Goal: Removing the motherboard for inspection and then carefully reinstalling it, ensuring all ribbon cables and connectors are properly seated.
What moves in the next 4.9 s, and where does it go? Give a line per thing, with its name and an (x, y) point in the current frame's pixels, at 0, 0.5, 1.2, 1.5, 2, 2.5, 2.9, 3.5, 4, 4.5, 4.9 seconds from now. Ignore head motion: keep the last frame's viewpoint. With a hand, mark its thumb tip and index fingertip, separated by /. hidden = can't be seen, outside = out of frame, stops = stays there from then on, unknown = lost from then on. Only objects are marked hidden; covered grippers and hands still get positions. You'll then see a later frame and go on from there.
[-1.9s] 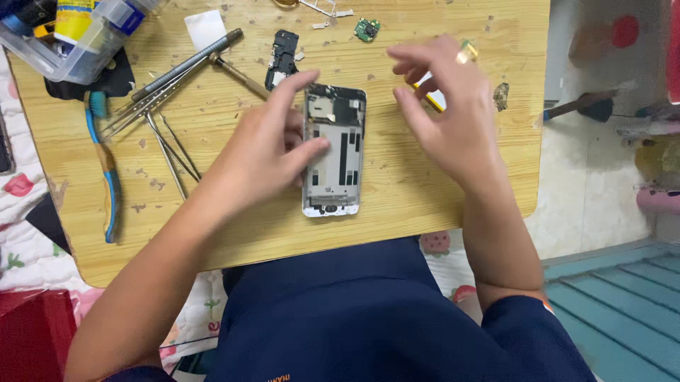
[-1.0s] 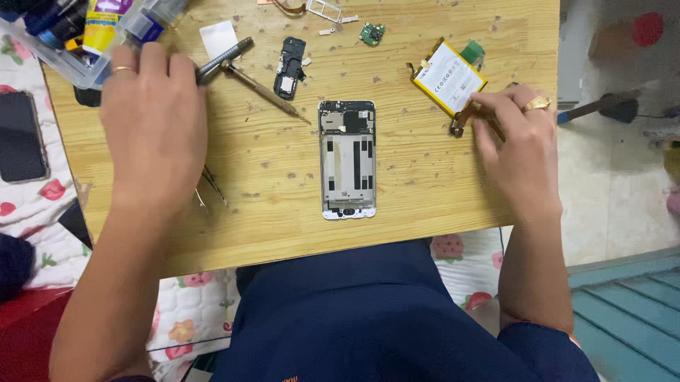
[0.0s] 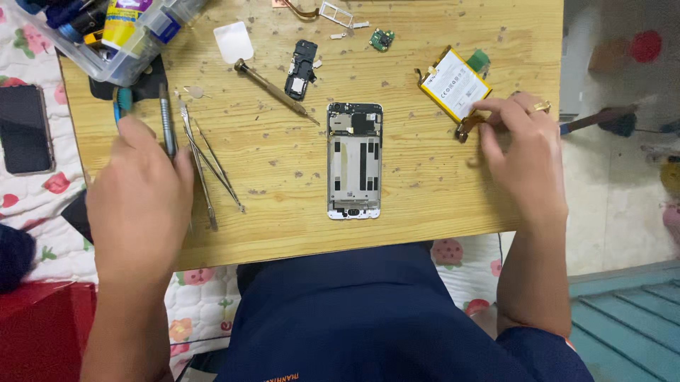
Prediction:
opened smartphone chassis: (355, 161) (355, 161) (355, 161) (355, 161) (355, 161) (361, 171) (384, 173) stops
gray screwdriver and perforated tweezers bunch: (169, 140) (182, 147) stops
brass screwdriver: (275, 92) (291, 117) (166, 159) stops
orange ribbon cable with charging port board: (472, 121) (475, 90) (427, 92) (408, 104) (342, 156) (265, 128) (312, 115) (351, 138) (358, 126) (372, 118) (371, 137)
left hand: (185, 149)/(146, 146) (245, 104)/(254, 104) (177, 178)/(165, 136) (176, 172)/(167, 137) (325, 170)/(335, 160) (273, 126)/(268, 95) (314, 113)/(314, 76) (340, 123)/(339, 105) (336, 132)/(326, 122) (349, 155)/(361, 148) (354, 136)/(362, 109)
right hand: (489, 128)/(475, 108) (485, 103)/(471, 69) (437, 103)/(437, 61) (419, 112)/(424, 71) (344, 161)/(334, 130) (397, 178)/(349, 144) (365, 196)/(406, 106) (365, 132)/(363, 146) (367, 132)/(369, 136) (378, 108)/(373, 112) (365, 136)/(378, 138)

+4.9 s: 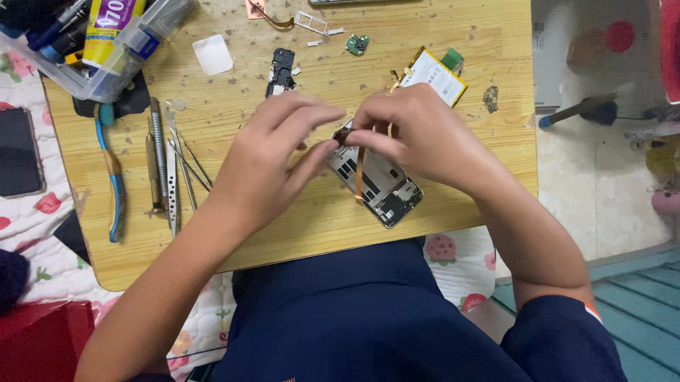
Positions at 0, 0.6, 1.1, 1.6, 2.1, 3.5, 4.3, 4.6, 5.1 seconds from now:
orange ribbon cable with charging port board: (353, 140) (297, 121) (309, 132) (320, 131) (309, 119) (306, 124) (355, 138) stops
left hand: (334, 140)/(339, 113) (275, 122)/(284, 114) (292, 141)/(308, 129) (296, 129)/(319, 121) (287, 124)/(302, 108) (283, 128)/(300, 114) (341, 137)/(346, 130) (331, 150)/(330, 131) (341, 147)/(340, 138)
right hand: (347, 140)/(360, 141) (342, 151)/(331, 134) (345, 139)/(353, 140) (354, 134)/(360, 139) (332, 149)/(338, 140) (368, 138)/(361, 141) (372, 147)/(369, 139) (371, 141)/(368, 144) (375, 137)/(370, 141)

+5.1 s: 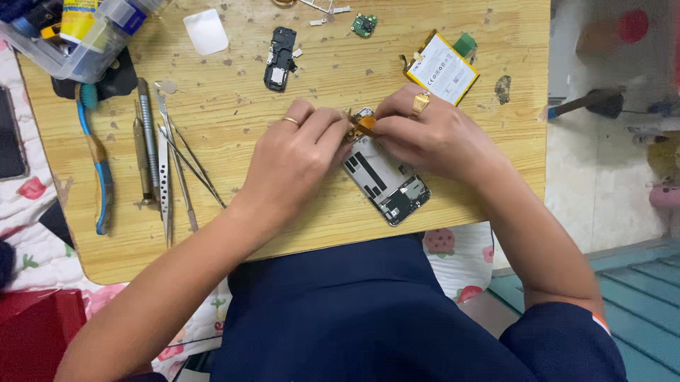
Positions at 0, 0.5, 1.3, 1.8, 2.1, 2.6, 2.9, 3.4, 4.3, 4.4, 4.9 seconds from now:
opened smartphone chassis: (380, 171) (380, 171) (380, 171) (377, 169) (370, 164) (365, 130) (371, 136) (366, 142) (374, 163) (374, 163) (364, 161)
orange ribbon cable with charging port board: (363, 124) (361, 128) (360, 127) (358, 137) (354, 135) (357, 105) (378, 110) (391, 173) (381, 185) (381, 187) (369, 190)
left hand: (345, 137)/(345, 128) (343, 143)/(343, 135) (339, 139)/(335, 143) (342, 150)/(337, 139) (340, 140)/(339, 135) (349, 121)/(349, 121) (355, 122)/(356, 122) (359, 140)/(353, 136) (376, 165)/(362, 151) (375, 166)/(361, 151) (364, 162)/(357, 149)
right hand: (383, 127)/(377, 132) (379, 125)/(376, 130) (373, 125)/(368, 129) (356, 183)/(358, 124) (355, 175)/(358, 125) (347, 145)/(364, 96) (453, 94)/(361, 94) (372, 122)/(375, 116) (388, 148)/(384, 146) (388, 154)/(384, 146) (374, 154)/(376, 149)

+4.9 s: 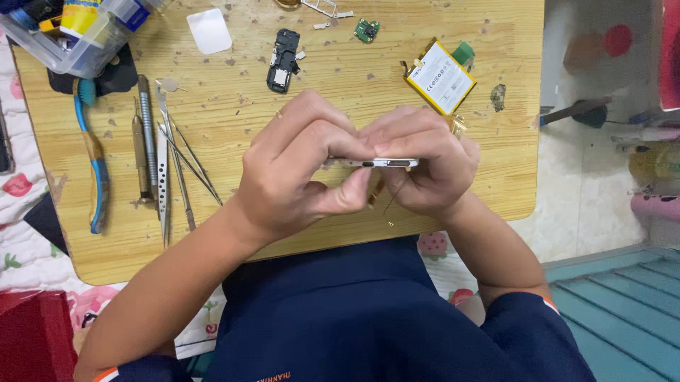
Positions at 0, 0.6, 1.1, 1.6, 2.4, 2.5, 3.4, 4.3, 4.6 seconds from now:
opened smartphone chassis: (374, 163) (377, 163) (377, 168) (380, 173) (390, 160) (389, 157) (391, 158) (389, 174) (389, 178)
left hand: (374, 164)/(366, 152) (373, 155)/(371, 152) (371, 166)/(360, 162) (370, 166)/(360, 167) (371, 164)/(365, 164) (363, 171)/(371, 163) (368, 167)/(377, 162) stops
right hand: (380, 157)/(383, 152) (381, 159)/(385, 153) (381, 163)/(380, 156) (377, 182)/(385, 161) (379, 166)/(388, 153) (380, 162)/(393, 145) (383, 169)/(390, 147) (383, 181)/(398, 166) (381, 187)/(389, 169)

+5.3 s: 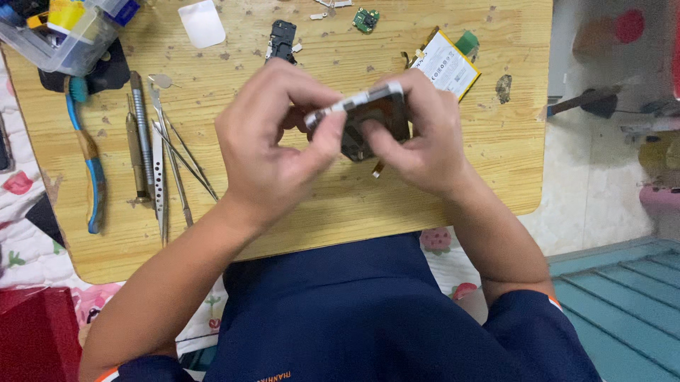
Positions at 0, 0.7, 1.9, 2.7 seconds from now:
opened smartphone chassis: (361, 122) (362, 145) (366, 164) (380, 162)
orange ribbon cable with charging port board: (377, 167) (355, 105) (346, 118) (350, 122)
left hand: (338, 101)/(336, 112) (343, 114)/(338, 99) (345, 122)/(319, 128) (338, 134)/(341, 123)
right hand: (368, 121)/(378, 100) (355, 118)/(342, 102) (353, 129)/(356, 145) (363, 127)/(342, 127)

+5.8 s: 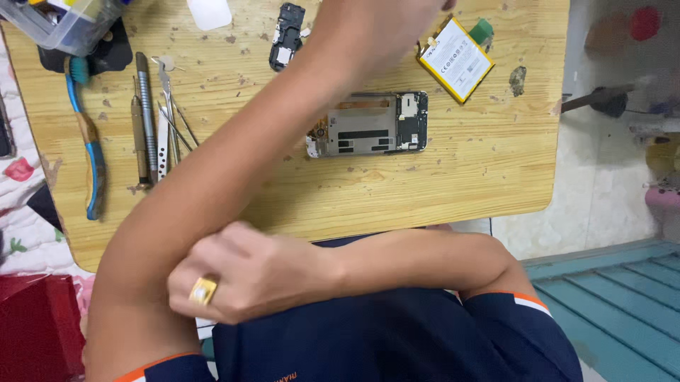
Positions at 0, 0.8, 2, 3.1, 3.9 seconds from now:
small green circuit board: hidden (366, 110) (347, 148) (340, 164) (347, 157)
left hand: (431, 0)/(421, 11) (353, 103)/(350, 110) (342, 164)/(330, 143) (325, 161)/(312, 168) (330, 155)/(321, 167)
right hand: (186, 277)/(201, 278) (357, 135)/(374, 85) (357, 136)/(360, 159) (345, 150)/(354, 170) (357, 140)/(360, 166)

